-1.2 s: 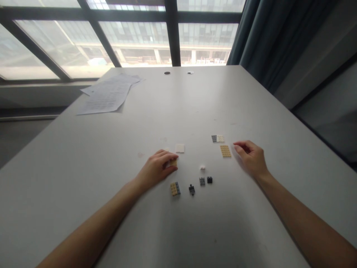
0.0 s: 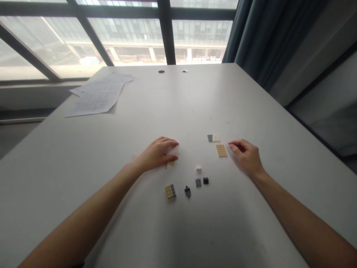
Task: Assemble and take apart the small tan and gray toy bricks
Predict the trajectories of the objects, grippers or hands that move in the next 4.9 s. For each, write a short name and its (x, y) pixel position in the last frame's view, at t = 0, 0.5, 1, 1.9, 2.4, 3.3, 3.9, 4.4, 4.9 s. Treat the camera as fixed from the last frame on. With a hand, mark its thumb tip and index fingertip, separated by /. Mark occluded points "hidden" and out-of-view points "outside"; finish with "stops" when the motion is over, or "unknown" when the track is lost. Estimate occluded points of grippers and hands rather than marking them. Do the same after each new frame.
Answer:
white square plate: (175, 150) (176, 149) (197, 151) hidden hidden (211, 150) stops
small tan plate: (172, 163) (172, 163) (172, 163) (172, 163) (172, 163) (172, 163) (172, 163) (171, 162) (230, 160)
narrow tan strip: (166, 166) (166, 166) (166, 166) (166, 166) (166, 166) (166, 166) (167, 164) (167, 162) (218, 161)
left hand: (178, 156)/(179, 145) (177, 152)/(179, 146) (195, 153)/(199, 148) (213, 152)/(217, 147) (214, 154)/(218, 148) (164, 169)/(167, 162) (169, 166)/(170, 158) (167, 165)/(168, 161) (218, 166)/(219, 160)
right hand: (231, 145)/(229, 145) (231, 145)/(229, 145) (230, 146)/(227, 146) (217, 158)/(214, 153) (217, 156)/(216, 148) (223, 154)/(220, 150) (199, 163)/(198, 156) (171, 162)/(175, 161) (231, 162)/(229, 159)

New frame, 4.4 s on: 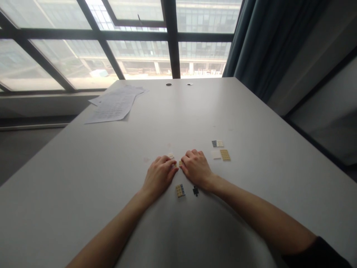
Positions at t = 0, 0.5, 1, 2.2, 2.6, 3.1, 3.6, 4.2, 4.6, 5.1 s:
tan and gray brick block: (180, 191) hidden hidden (181, 189) (191, 165) (208, 155) stops
black cross-shaped piece: (195, 191) (195, 191) (195, 191) (195, 191) (195, 191) (195, 191) (195, 191) (197, 182) (206, 171) (209, 166)
small gray brick: (205, 183) (205, 183) (205, 183) (205, 183) (205, 183) (205, 183) hidden hidden hidden (220, 176)
small black brick: (212, 181) (212, 181) (212, 181) (212, 181) (212, 181) (212, 181) hidden hidden hidden (224, 176)
small white brick: (205, 172) (205, 172) (205, 172) (205, 172) (208, 168) (214, 166) (220, 164) stops
small tan plate: (180, 164) (233, 163) (230, 165) hidden hidden hidden (229, 165) stops
narrow tan strip: (177, 165) (222, 163) (226, 165) hidden hidden hidden hidden hidden hidden hidden
left hand: (176, 167)/(177, 164) (223, 168)/(224, 163) (227, 169)/(227, 164) (184, 195)/(182, 182) (194, 170)/(193, 164) (210, 159)/(209, 153) (199, 193)/(200, 179) (198, 184)/(200, 181) (206, 172)/(208, 170) (206, 185)/(207, 177)
right hand: (180, 164)/(183, 164) (234, 165)/(233, 162) (231, 167)/(229, 164) (214, 172)/(210, 167) (207, 168)/(206, 169) (218, 165)/(215, 162) (205, 187)/(200, 179) (211, 182)/(207, 180) (220, 178)/(216, 176) (224, 180)/(219, 172)

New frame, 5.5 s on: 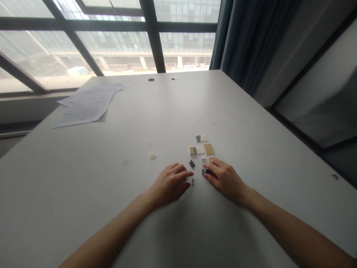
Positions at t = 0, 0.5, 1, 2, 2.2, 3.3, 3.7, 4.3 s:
thin gray piece: (193, 182) (196, 178) (197, 175) (195, 173) (196, 174) (198, 177) stops
left hand: (189, 184)/(194, 177) (197, 182)/(192, 181) (197, 176)/(193, 180) (195, 175)/(193, 175) (194, 173)/(193, 177) (196, 177)/(195, 181) stops

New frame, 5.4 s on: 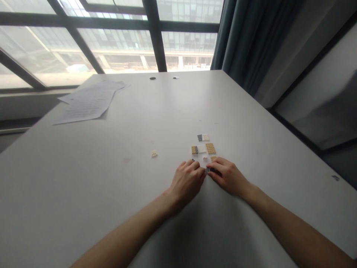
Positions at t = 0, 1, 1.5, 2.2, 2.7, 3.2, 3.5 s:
small cream wedge plate: (155, 154) (155, 154) (155, 154) (188, 142) (191, 144) stops
left hand: (205, 174)/(203, 177) (184, 193)/(185, 192) (132, 178)/(131, 168) (187, 152)/(192, 141) outside/(23, 150) outside/(169, 217) (169, 245)/(172, 200)
right hand: (210, 172)/(206, 169) (215, 171)/(218, 170) (200, 176)/(198, 173) (198, 196)/(194, 189) outside/(294, 144) (213, 267)/(189, 213) (208, 227)/(203, 184)

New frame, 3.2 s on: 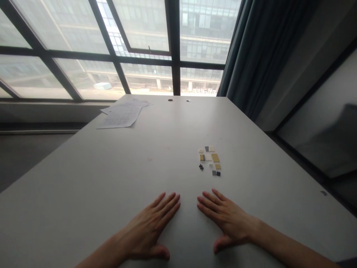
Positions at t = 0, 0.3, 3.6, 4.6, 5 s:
left hand: (169, 259)/(182, 205) (179, 230)/(184, 193) outside (134, 178)/(131, 160) (136, 186)/(135, 164)
right hand: (215, 251)/(197, 205) (212, 217)/(209, 184) (127, 200)/(123, 191) (137, 174)/(133, 163) (135, 192)/(141, 167)

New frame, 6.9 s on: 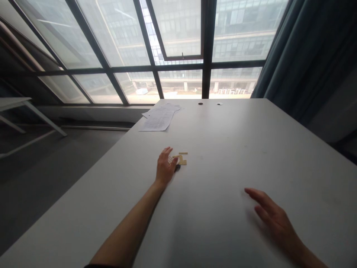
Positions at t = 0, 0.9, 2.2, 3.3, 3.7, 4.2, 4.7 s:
left hand: (176, 158)/(172, 150) (215, 241)/(219, 195) (214, 173)/(210, 155) (210, 168)/(207, 160) (205, 163)/(209, 159) (206, 163)/(208, 159) (208, 164)/(208, 164)
right hand: (256, 206)/(247, 191) (251, 255)/(232, 200) (206, 182)/(207, 158) (218, 173)/(219, 157) (221, 171)/(220, 158) (223, 172)/(222, 160) (219, 179)/(213, 169)

